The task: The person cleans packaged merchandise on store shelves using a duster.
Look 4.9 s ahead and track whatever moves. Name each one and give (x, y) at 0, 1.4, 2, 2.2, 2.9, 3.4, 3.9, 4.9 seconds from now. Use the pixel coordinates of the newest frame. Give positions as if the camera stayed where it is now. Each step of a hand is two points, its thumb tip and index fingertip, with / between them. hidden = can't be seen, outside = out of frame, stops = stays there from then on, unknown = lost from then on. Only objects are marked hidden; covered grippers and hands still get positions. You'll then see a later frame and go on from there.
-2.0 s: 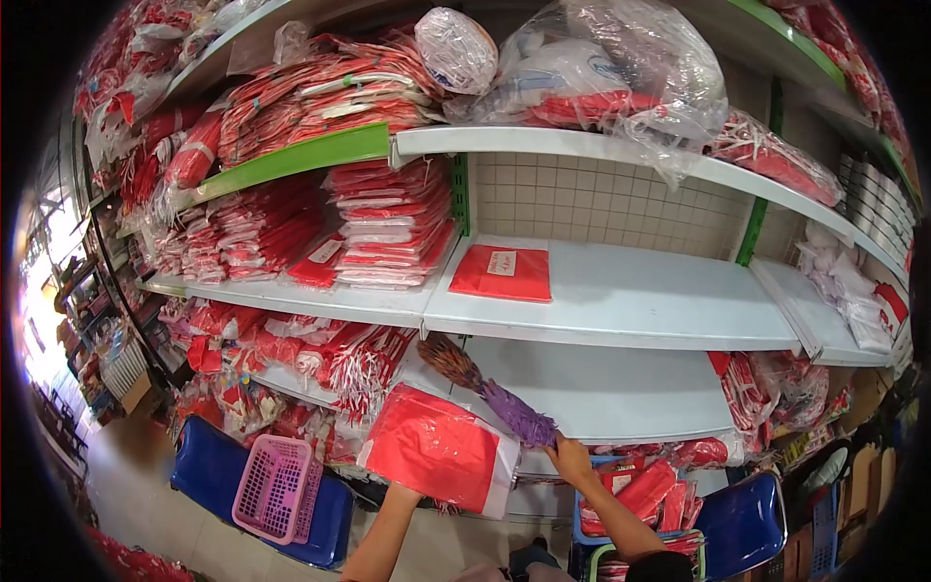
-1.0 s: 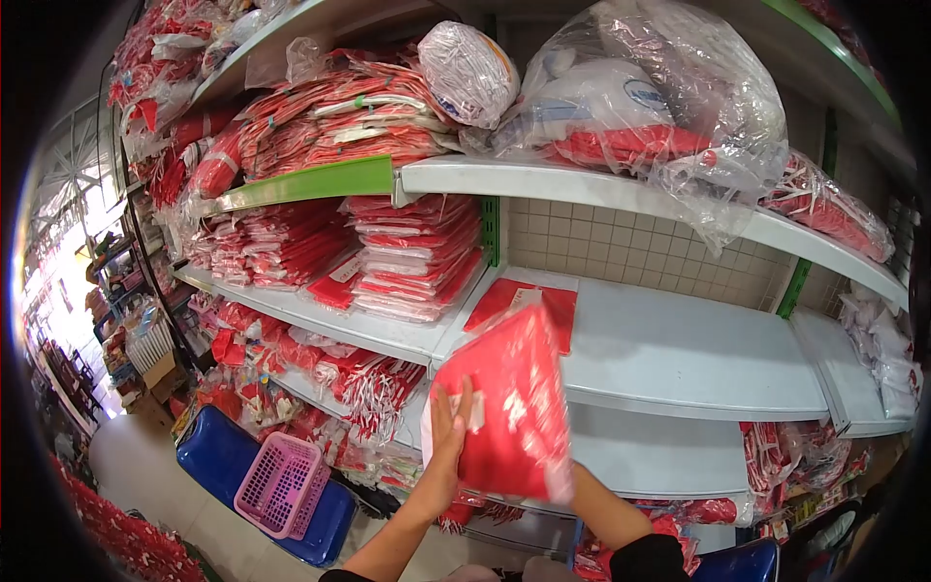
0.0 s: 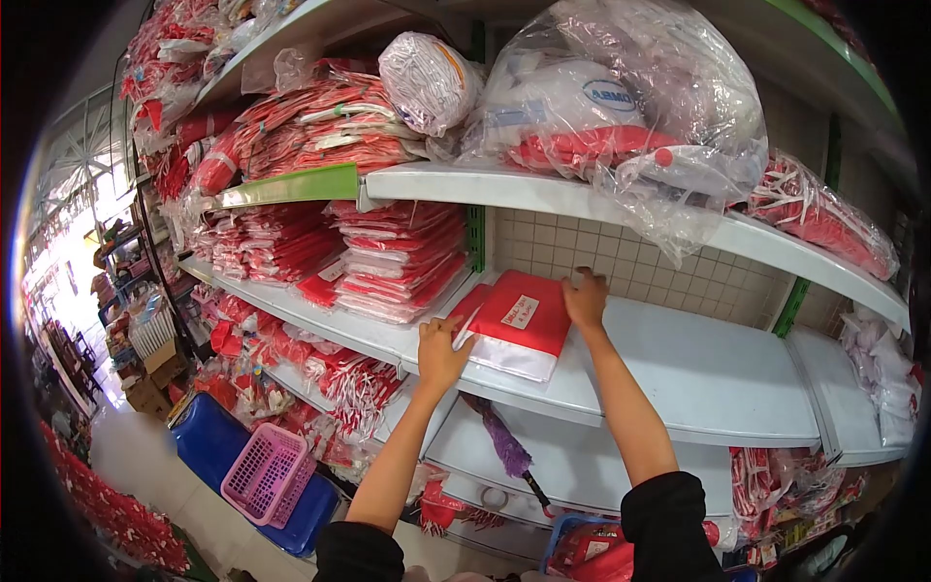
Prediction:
red and white packaged flag with label: (519, 324) (506, 309) stops
left hand: (474, 339)/(459, 318) (455, 329)/(443, 313) (487, 516)/(498, 503) outside/(516, 575) outside outside unknown
right hand: (566, 276)/(581, 267) (490, 323)/(498, 308) (518, 526)/(525, 518) outside outside outside outside outside

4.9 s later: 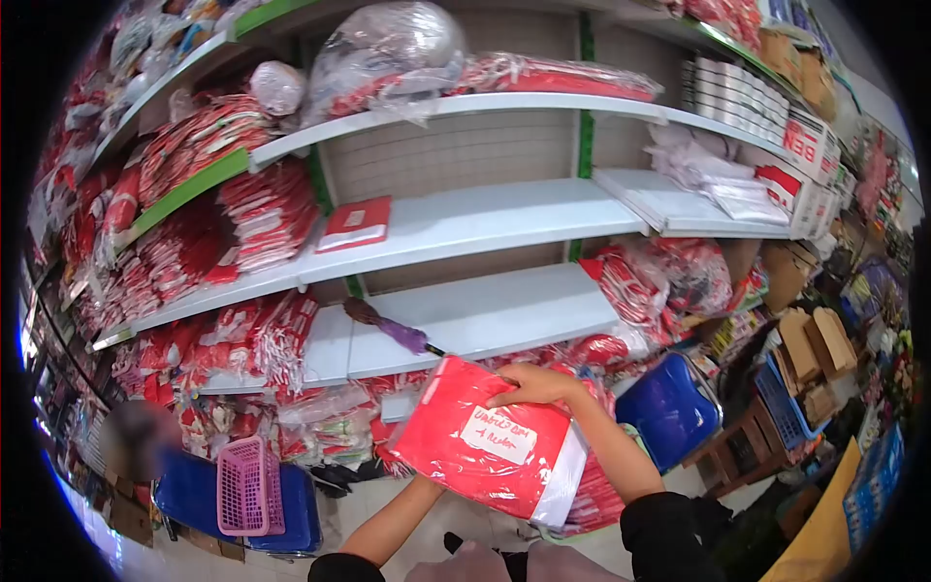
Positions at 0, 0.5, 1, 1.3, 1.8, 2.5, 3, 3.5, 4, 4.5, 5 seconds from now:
purple and brown feather duster: (396, 332) (396, 330) (405, 340) (412, 329) (361, 390) (370, 344) (326, 395) (345, 345) (312, 448) (335, 380) (338, 406)
red and white packaged flag with label: (489, 441) (349, 409) (341, 377) (326, 374) (292, 399) (301, 396) (308, 395) (323, 396) (317, 378) (306, 387) (301, 382)
left hand: (454, 415)/(492, 420) (316, 406)/(346, 402) (318, 375)/(344, 369) (305, 369)/(330, 360) (279, 392)/(303, 380) (279, 391)/(303, 379) (285, 388)/(308, 377) (289, 388)/(312, 377) (286, 378)/(309, 367) (286, 376)/(308, 365) (277, 383)/(298, 372)
right hand: (491, 404)/(491, 391) (417, 341)/(424, 340) (428, 355)/(434, 343) (428, 341)/(433, 356) (407, 410)/(423, 409) (400, 398)/(411, 395) (380, 422)/(390, 417) (382, 397)/(393, 390) (376, 437)/(381, 422) (380, 426)/(389, 416) (394, 430)/(406, 425)

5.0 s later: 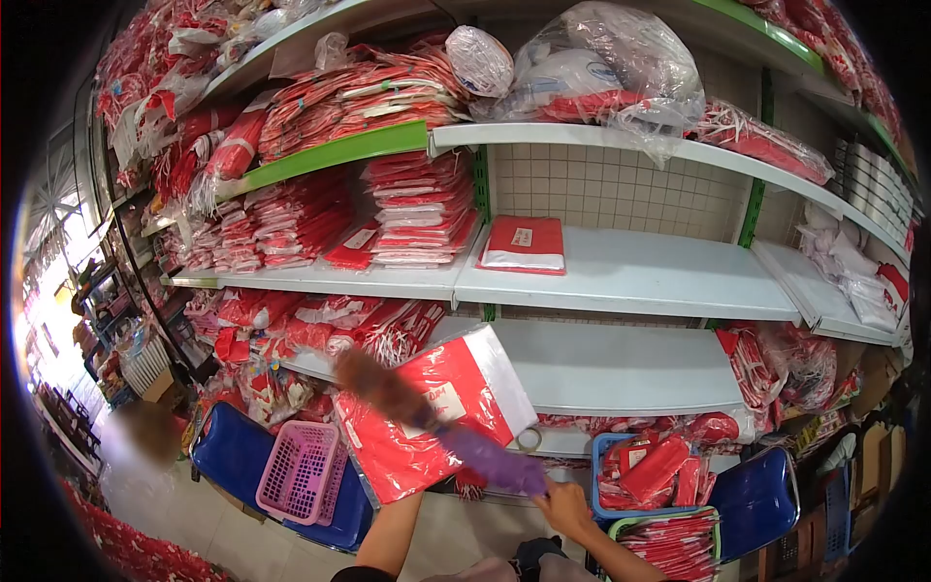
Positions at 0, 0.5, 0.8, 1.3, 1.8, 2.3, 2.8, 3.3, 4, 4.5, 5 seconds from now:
purple and brown feather duster: (454, 436) (498, 407) (548, 373) (546, 314) (396, 441) (455, 494) (522, 398) (441, 429) (476, 395) (468, 421) (527, 373)
red and white packaged flag with label: (432, 413) (429, 427) (444, 430) (496, 435) (484, 455) (467, 436) (463, 435) (424, 422) (433, 438) (458, 422) (490, 425)
left hand: (402, 409)/(430, 400) (402, 418)/(430, 409) (405, 422)/(433, 414) (415, 446)/(437, 443) (457, 445)/(481, 442) (437, 426)/(457, 422) (436, 424)/(454, 419) (405, 410)/(423, 405) (426, 424)/(442, 419) (451, 406)/(465, 402) (489, 402)/(498, 397)
right hand: (533, 493)/(545, 488) (543, 484)/(553, 488) (567, 454)/(570, 472) (552, 440)/(547, 429) (473, 512)/(486, 488) (539, 525)/(552, 513) (551, 482)/(562, 491) (510, 497)/(521, 498) (524, 466)/(533, 476) (537, 476)/(551, 478) (566, 428)/(575, 428)

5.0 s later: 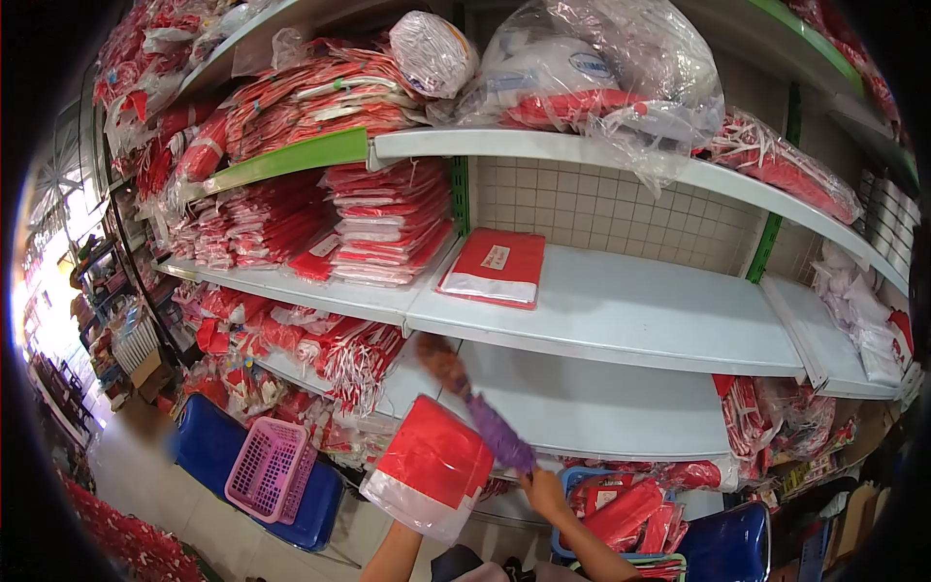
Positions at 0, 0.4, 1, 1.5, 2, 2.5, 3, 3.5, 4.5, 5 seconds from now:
purple and brown feather duster: (482, 413) (515, 387) (521, 394) stops
red and white packaged flag with label: (431, 467) (435, 465) (466, 417) (499, 298) (493, 279) (496, 272) (490, 263) (490, 262) (498, 268) (498, 268)
left hand: (430, 445)/(445, 438) (434, 442)/(447, 435) (440, 404)/(432, 394) (449, 365)/(435, 328) (450, 281)/(441, 269) (442, 282)/(436, 272) (450, 292)/(432, 269) (448, 296)/(435, 273) (439, 551)/(436, 550) (434, 565)/(429, 562)
right hand: (519, 475)/(531, 474) (529, 449)/(541, 419) (510, 425)/(502, 404) (550, 233)/(545, 234) (482, 288)/(486, 273) (485, 293)/(494, 271) (478, 297)/(484, 272) (484, 297)/(487, 273) (539, 579)/(540, 577) outside

